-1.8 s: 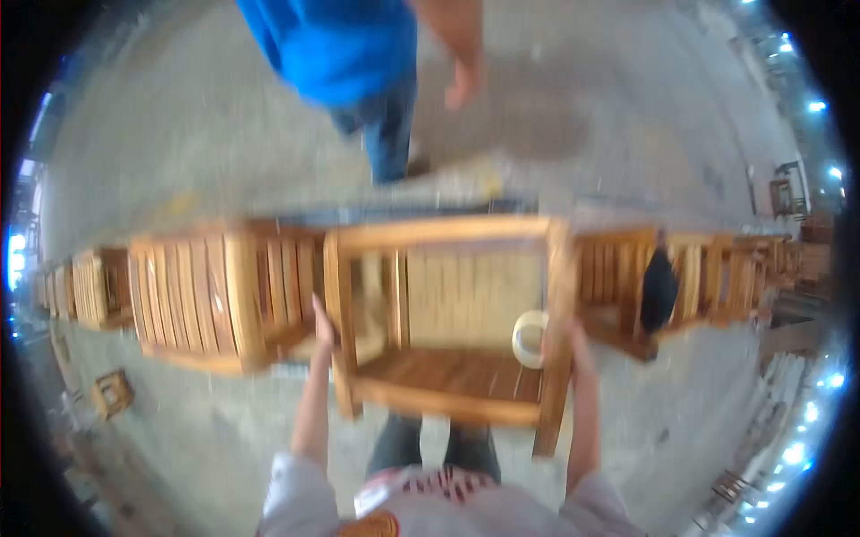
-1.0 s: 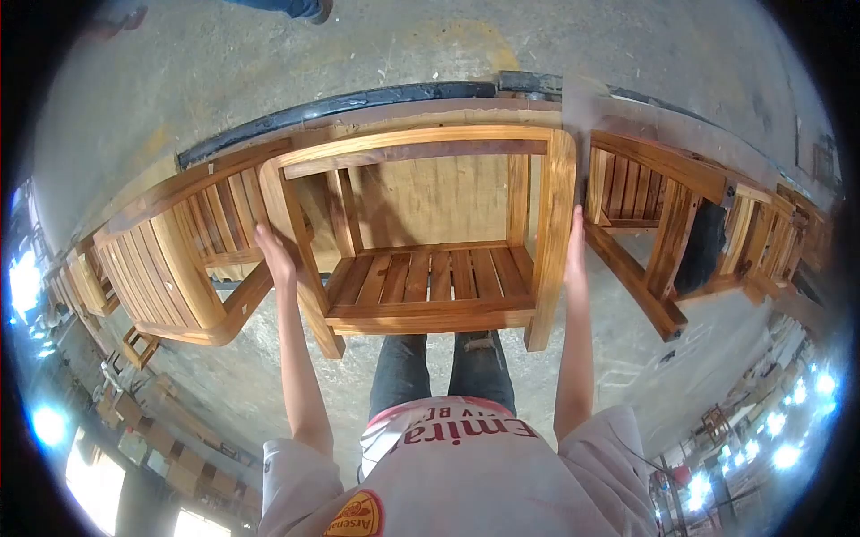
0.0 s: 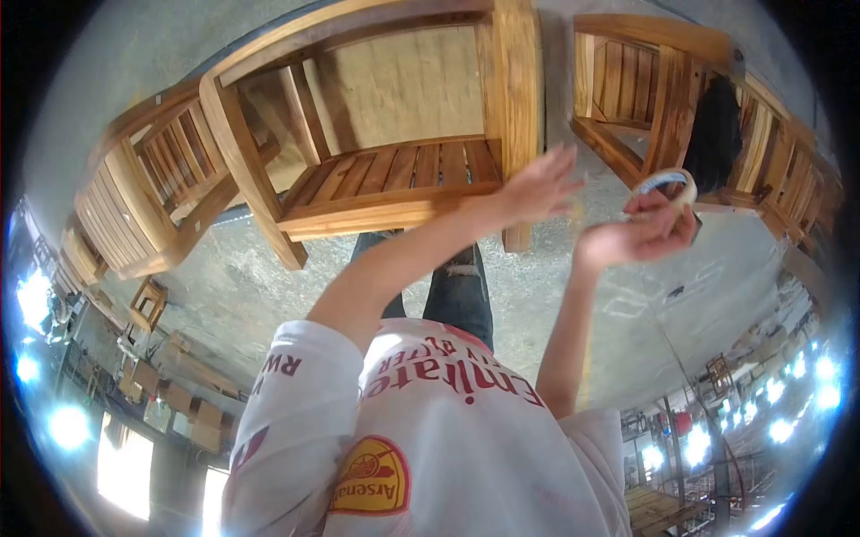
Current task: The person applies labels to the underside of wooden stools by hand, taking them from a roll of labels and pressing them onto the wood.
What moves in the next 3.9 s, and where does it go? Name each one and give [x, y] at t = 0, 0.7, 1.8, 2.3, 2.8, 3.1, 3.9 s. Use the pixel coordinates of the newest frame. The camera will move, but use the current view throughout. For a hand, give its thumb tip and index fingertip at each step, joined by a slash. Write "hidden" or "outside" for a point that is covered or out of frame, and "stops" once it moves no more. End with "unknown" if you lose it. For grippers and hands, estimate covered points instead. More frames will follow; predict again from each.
roll of white label tape: [664, 193] [618, 294] [421, 341] [511, 309] [537, 320] [555, 311] [549, 103]
left hand: [573, 207]/[585, 179] [530, 98]/[498, 73] [414, 331]/[415, 323] [505, 319]/[503, 313] [500, 224]/[492, 223] [491, 208]/[468, 219] [235, 176]/[221, 179]
right hand: [672, 208]/[681, 203] [625, 305]/[635, 292] [420, 329]/[426, 312] [510, 318]/[510, 313] [541, 321]/[540, 315] [560, 312]/[561, 306] [561, 88]/[568, 87]

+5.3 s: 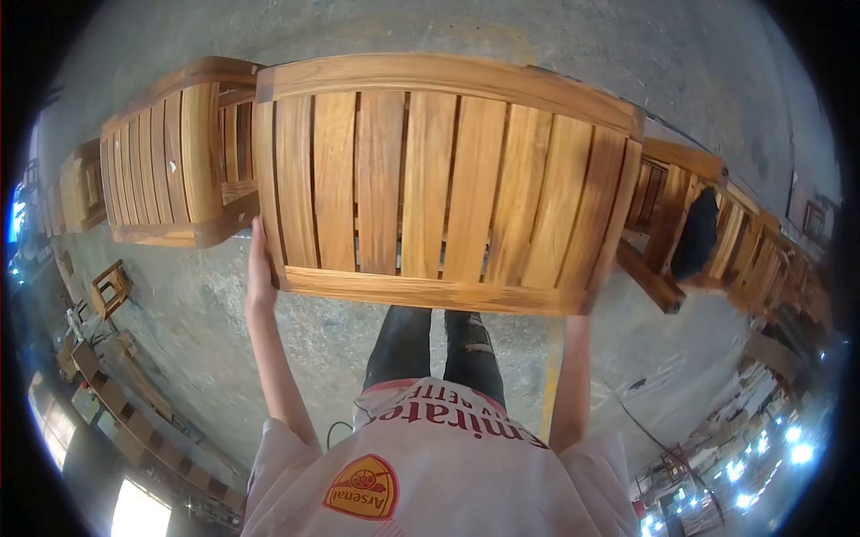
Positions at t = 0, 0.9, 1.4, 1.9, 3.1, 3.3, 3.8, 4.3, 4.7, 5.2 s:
slatted wooden stool: [441, 185] [443, 168] [443, 168] [443, 168] [417, 244] [425, 254] [427, 264] [434, 263] [444, 268] [453, 264]
roll of white label tape: hidden [508, 387] [489, 393] [474, 367] [485, 189] [504, 253] [504, 281] [506, 292] stops
left hand: [245, 221]/[264, 211] [513, 395]/[517, 377] [485, 399]/[484, 394] [428, 376]/[423, 379] [224, 153]/[237, 132] [319, 154]/[302, 106] [317, 165]/[304, 119] [314, 159]/[293, 122] [522, 164]/[524, 158] [560, 173]/[564, 155]
right hand: [607, 255]/[602, 244] [507, 389]/[511, 377] [487, 386]/[490, 374] [473, 395]/[475, 391] [493, 202]/[490, 196] [486, 265]/[481, 251] [479, 299]/[475, 282] [474, 311]/[473, 297] [478, 315]/[476, 303] [476, 319]/[482, 303]

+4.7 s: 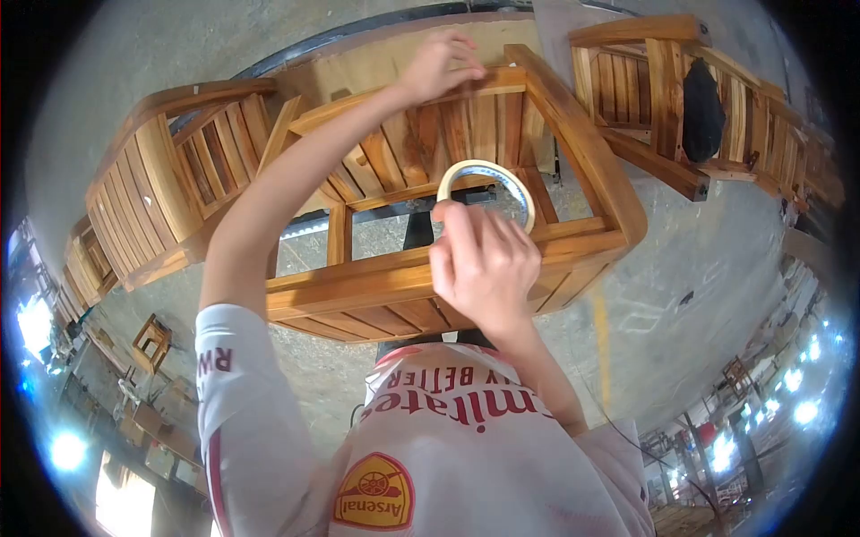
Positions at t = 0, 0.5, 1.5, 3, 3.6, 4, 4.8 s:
slatted wooden stool: [437, 208] [448, 201] [415, 198] [374, 48] stops
roll of white label tape: [485, 201] [490, 207] [648, 179] hidden hidden outside outside
left hand: [477, 75]/[479, 68] [526, 75]/[523, 55] [528, 140]/[433, 116] [520, 142]/[490, 95] [530, 140]/[498, 99] [449, 146]/[405, 113] [355, 161]/[337, 152]
right hand: [456, 235]/[447, 221] [457, 242]/[456, 220] [631, 209]/[631, 188] unknown

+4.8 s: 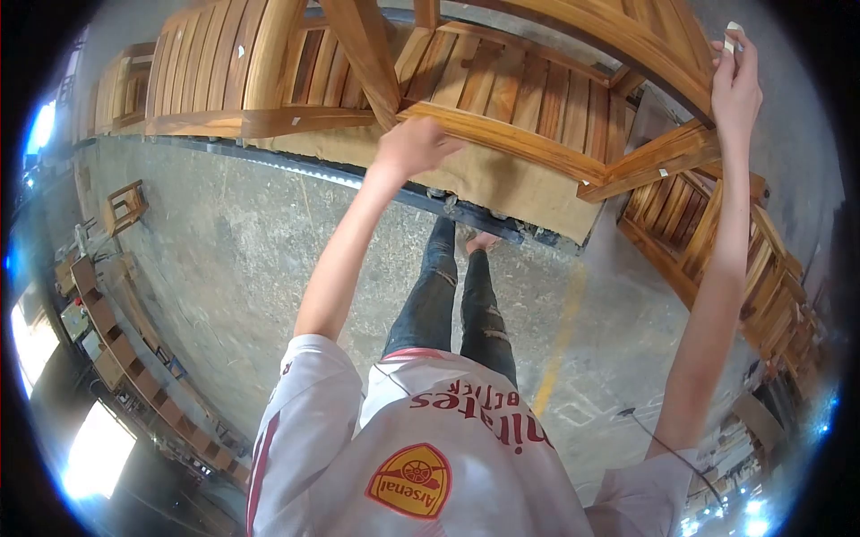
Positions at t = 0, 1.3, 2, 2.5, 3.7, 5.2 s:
roll of white label tape: [732, 38] [736, 55] [733, 46] [731, 40] [725, 22] [740, 48]
left hand: [461, 141]/[444, 123] [732, 52]/[726, 45] [731, 42]/[732, 39] outside [336, 43]/[331, 36] [729, 52]/[733, 34]
right hand: [728, 49]/[728, 30] [734, 58]/[738, 49] [736, 54]/[740, 57] [731, 50]/[732, 49] [727, 28]/[727, 28] [735, 67]/[749, 36]

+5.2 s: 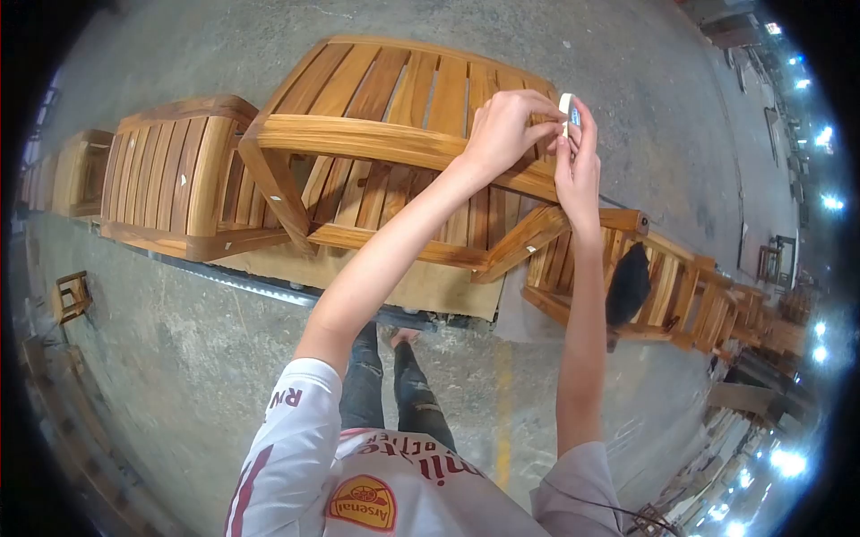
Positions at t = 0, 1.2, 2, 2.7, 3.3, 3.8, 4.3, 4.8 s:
roll of white label tape: [568, 118] [576, 108] [581, 113] [565, 121] [576, 120] [578, 137] [582, 135] [587, 140]
left hand: [556, 128]/[561, 108] [558, 114]/[557, 114] [557, 110]/[554, 109] [274, 204]/[285, 204] [314, 186]/[311, 193] stops
right hand: [565, 137]/[577, 102] [569, 121]/[574, 122] [574, 127]/[576, 130] [560, 134]/[558, 135] [565, 135]/[565, 135] [561, 149]/[565, 146] stops

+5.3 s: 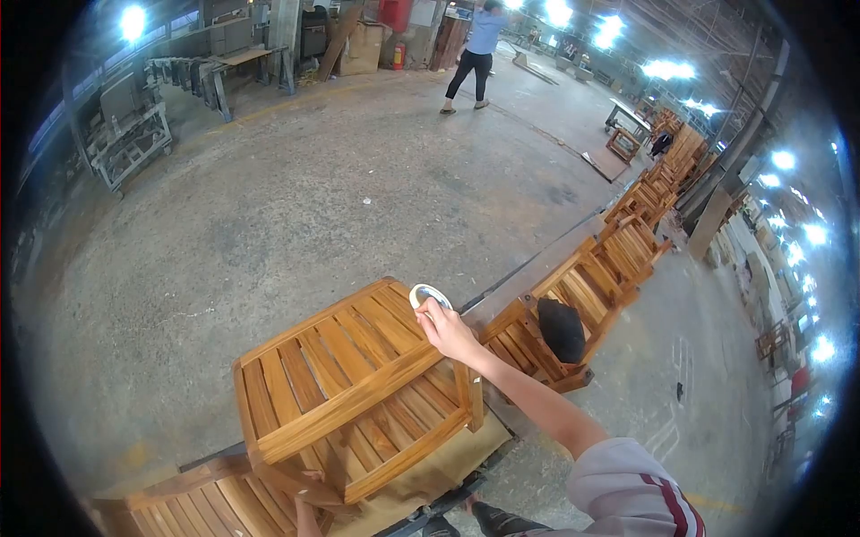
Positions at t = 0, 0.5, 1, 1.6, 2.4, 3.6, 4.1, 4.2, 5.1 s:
roll of white label tape: [430, 302] [431, 303] [446, 312] [452, 322] [441, 319] [444, 318] [433, 329] stops
left hand: [322, 474]/[321, 478] [313, 479]/[314, 481] [311, 520]/[304, 521] [449, 357]/[443, 344] [436, 350]/[432, 347] [426, 338]/[422, 338] [408, 481]/[406, 480] [367, 500]/[367, 498] [406, 471]/[389, 464]
right hand: [422, 316]/[424, 311] [422, 319]/[424, 314] [434, 331]/[435, 324] [451, 351]/[441, 325] [443, 344]/[435, 328] [437, 338]/[444, 334] [436, 344]/[436, 340] [436, 343]/[435, 340] [431, 337]/[430, 331]

